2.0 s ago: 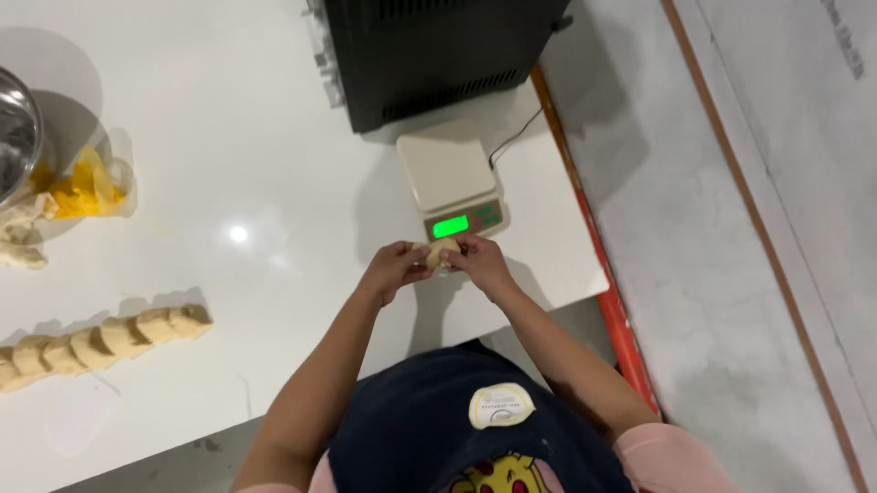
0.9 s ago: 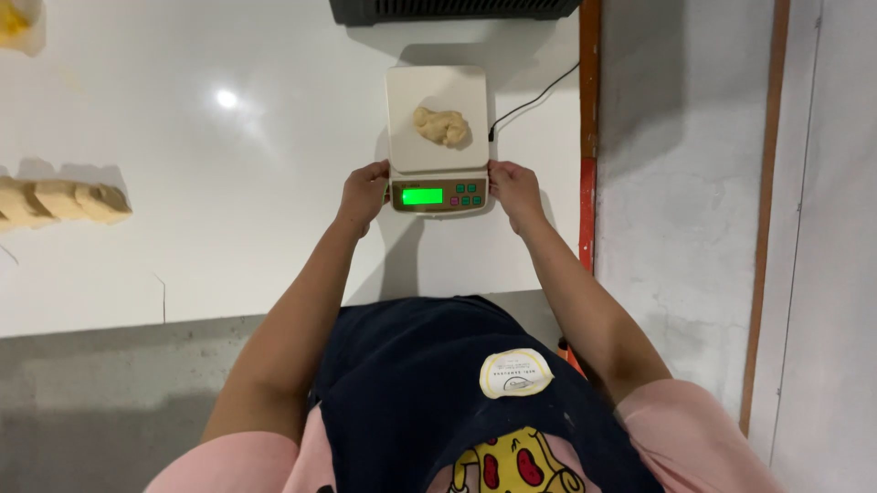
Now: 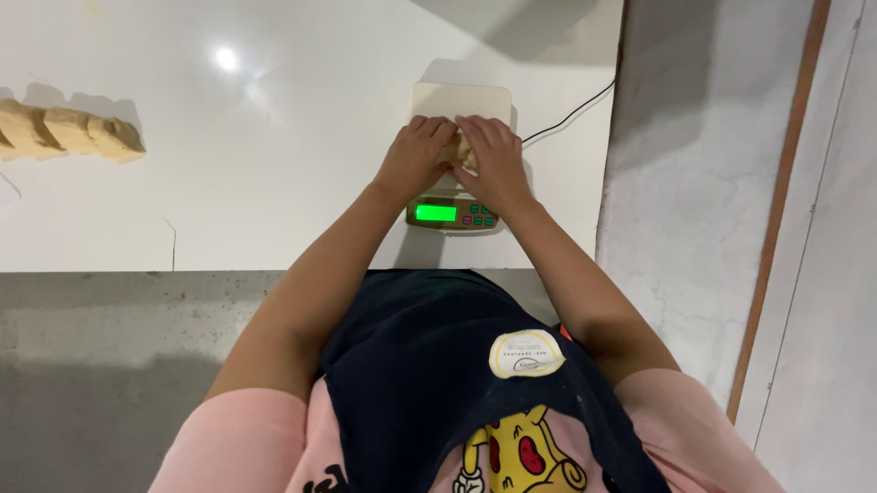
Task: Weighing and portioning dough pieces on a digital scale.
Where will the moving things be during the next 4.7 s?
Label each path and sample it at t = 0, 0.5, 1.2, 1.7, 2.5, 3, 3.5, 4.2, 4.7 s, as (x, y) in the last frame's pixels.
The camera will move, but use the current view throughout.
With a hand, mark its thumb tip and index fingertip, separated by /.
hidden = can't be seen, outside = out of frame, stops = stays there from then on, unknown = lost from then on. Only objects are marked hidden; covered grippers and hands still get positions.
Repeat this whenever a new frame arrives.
dough piece: (460, 148) (491, 161) (501, 182) (527, 153) (481, 129) (453, 127) (467, 111) (468, 135) (508, 117)
small dough scrap: hidden hidden (369, 196) (273, 160) (191, 128) stops
left hand: (446, 160)/(455, 128) (481, 158)/(470, 153) (373, 186)/(375, 183) (269, 162)/(267, 149) (419, 130)/(419, 105) (433, 142)/(433, 126) (453, 113)/(448, 114) (436, 137)/(435, 134) (271, 130)/(265, 123)
right hand: (456, 172)/(459, 120) (472, 174)/(477, 142) (487, 189)/(492, 179) (536, 155)/(531, 118) (535, 154)/(540, 124) (455, 149)/(451, 110) (458, 134)/(454, 94) (452, 142)/(458, 136) (493, 133)/(498, 111)

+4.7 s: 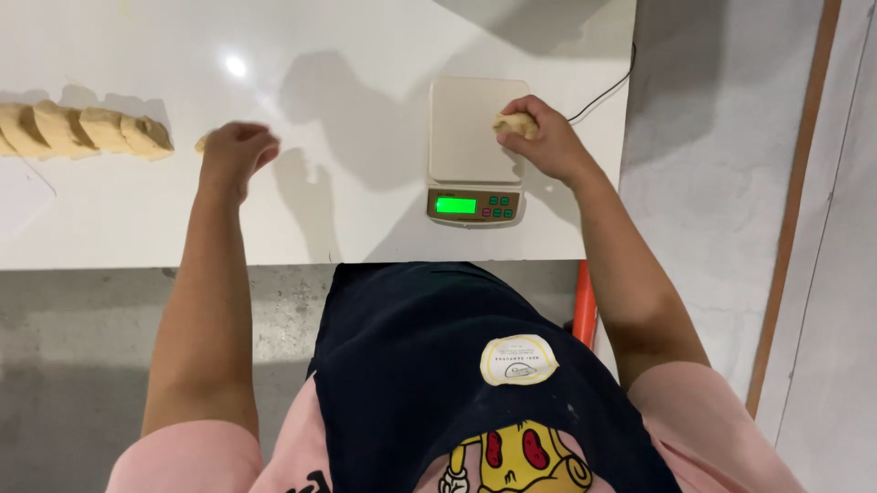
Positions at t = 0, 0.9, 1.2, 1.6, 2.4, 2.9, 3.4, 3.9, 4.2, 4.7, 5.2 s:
dough piece: (515, 126) (519, 137) (519, 137) (519, 137) (535, 144) (433, 138) (351, 79) stops
small dough scrap: (201, 144) (264, 158) (278, 155) (280, 161) (295, 170) (295, 170) (295, 170) (295, 170) (295, 170) (295, 170) (277, 170)
dough piece: (147, 137) (147, 137) (147, 137) (147, 137) (147, 137) (147, 137) (121, 137) (349, 152) (444, 172) (528, 168) (506, 153)
left hand: (274, 138)/(268, 131) (263, 166)/(238, 152) (258, 147)/(260, 143) (255, 150)/(262, 151) (400, 143)/(403, 128) (361, 202)/(362, 192) (217, 164)/(220, 124) (387, 188)/(376, 118) (430, 193)/(432, 153) (401, 179)/(402, 163) (272, 175)/(264, 162)
right hand: (500, 141)/(505, 118) (617, 163)/(617, 140) (615, 174)/(614, 156) (563, 151)/(562, 135) (530, 140)/(530, 120) (455, 104)/(446, 124) (392, 153)/(391, 135) (373, 162)/(370, 147) (456, 170)/(446, 152) (540, 161)/(551, 138) (639, 164)/(634, 154)

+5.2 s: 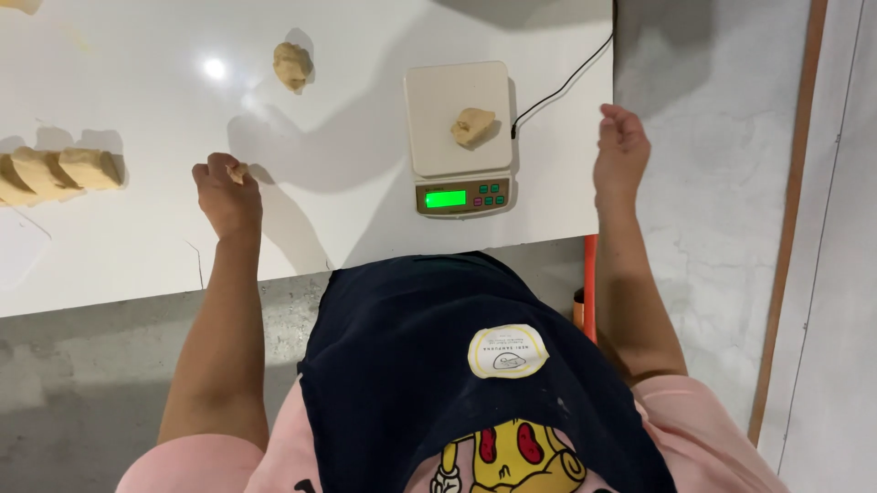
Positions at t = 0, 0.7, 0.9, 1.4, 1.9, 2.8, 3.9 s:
small dough scrap: (238, 171) hidden hidden hidden hidden (325, 195) (325, 195)
dough piece: (473, 127) (461, 124) (459, 127) (430, 150) (383, 159) (314, 48) (260, 91)
dough piece: (90, 168) (90, 168) (90, 168) (90, 168) (90, 168) (248, 133) (474, 151)
left hand: (242, 176)/(232, 164) (343, 167)/(333, 148) (340, 171)/(326, 134) (402, 148)/(402, 137) (355, 168)/(359, 159) (273, 140)/(257, 128) (249, 109)/(246, 58)
right hand: (609, 122)/(603, 112) (459, 143)/(460, 87) (455, 145)/(457, 115) (404, 175)/(403, 132) (372, 175)/(377, 161) (440, 151)/(434, 136) (569, 163)/(573, 138)

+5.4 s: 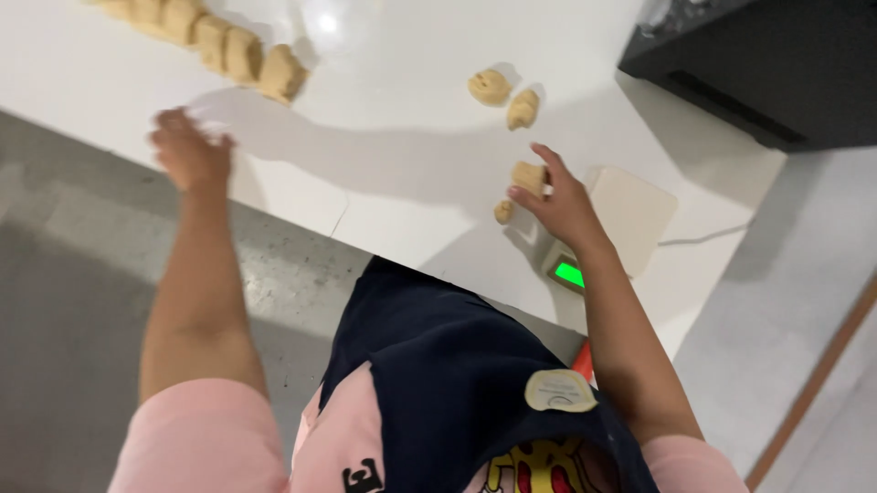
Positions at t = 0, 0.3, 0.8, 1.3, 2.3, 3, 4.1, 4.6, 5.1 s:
dough piece: (529, 178) (531, 172) (531, 172) (531, 169) (491, 182) (493, 191) (599, 193) (592, 191) (592, 191)
white plastic dough scraper: (208, 123) (212, 106) (358, 164) (632, 247) (602, 192) (573, 176) (695, 255) (737, 292) (725, 265)
left hand: (228, 136)/(173, 106) (222, 144)/(156, 100) (298, 185)/(274, 159) (522, 201)/(553, 161) (499, 200)/(495, 172) (494, 205)/(497, 187) (605, 209)/(608, 185) (518, 185)/(528, 128) (500, 175)/(497, 150)
right hand: (520, 185)/(539, 150) (575, 202)/(593, 182) (513, 238)/(516, 215) (608, 250)/(618, 241) (542, 197)/(548, 194) (518, 188)/(517, 187) (667, 257)/(660, 256) (683, 296)/(695, 278) (717, 269)/(712, 246)

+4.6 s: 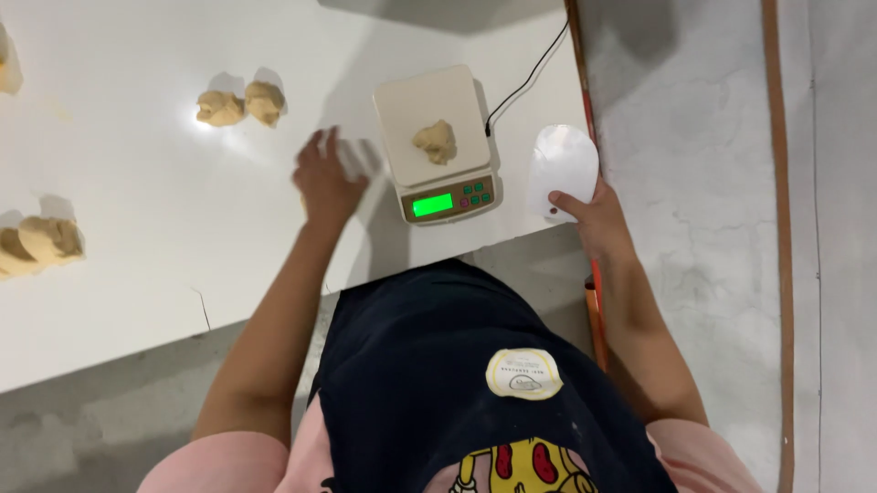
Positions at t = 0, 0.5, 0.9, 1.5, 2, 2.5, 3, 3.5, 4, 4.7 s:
dough piece: (434, 141) (434, 141) (418, 143) (294, 187) (325, 212) (347, 204) (309, 207) (346, 129) (406, 134) (403, 140)
white plastic dough scraper: (563, 173) (534, 153) (553, 160) (452, 185) (329, 198) (340, 195) (419, 183) (385, 205) (495, 168) (546, 163)
left hand: (365, 182)/(332, 130) (332, 189)/(311, 170) (402, 161)/(419, 114) (305, 193)/(276, 182) (323, 227)/(311, 208) (349, 212)/(339, 202) (309, 217)/(309, 196) (347, 137)/(341, 112) (404, 154)/(382, 94) (337, 172)/(313, 105)
right hand: (552, 193)/(560, 166) (553, 153)/(542, 131) (564, 158)/(559, 133) (454, 171)/(448, 156) (330, 197)/(340, 184) (346, 202)/(348, 190) (417, 169)/(418, 158) (386, 197)/(397, 188) (496, 158)/(497, 155) (557, 150)/(557, 140)

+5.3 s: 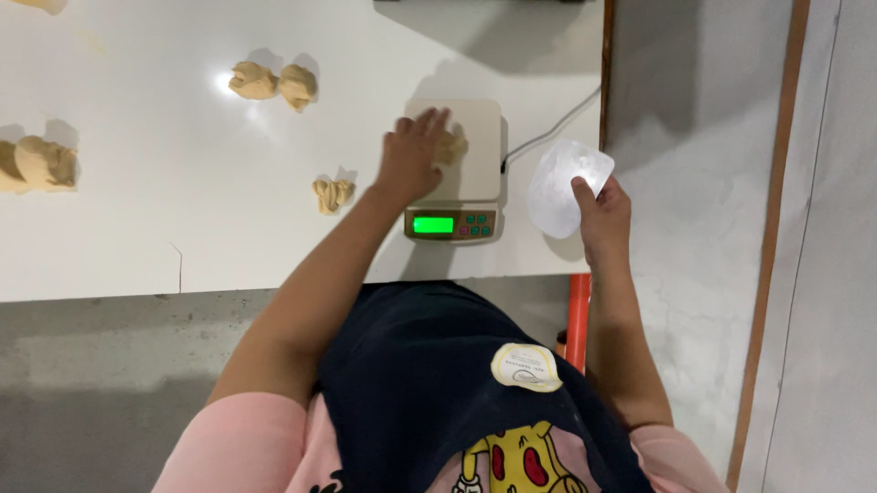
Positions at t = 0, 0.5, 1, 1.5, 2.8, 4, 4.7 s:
dough piece: (448, 145) (298, 98) (373, 110) stops
dough piece: (47, 163) (47, 163) (128, 170) (332, 203) (386, 220) (374, 147) (473, 153)
white plastic dough scraper: (567, 188) (547, 195) (503, 196) (525, 195) (400, 220) (479, 175) (609, 220)
left hand: (429, 173)/(445, 116) (319, 126)/(297, 91) (219, 167)/(161, 126) (357, 222)/(351, 185) (390, 234)/(389, 208) (379, 158)/(368, 133) (436, 182)/(433, 114)
right hand: (578, 181)/(578, 172) (559, 185)/(560, 177) (511, 185)/(513, 181) (535, 187)/(534, 183) (406, 225)/(412, 214) (482, 163)/(490, 164) (624, 211)/(620, 205)

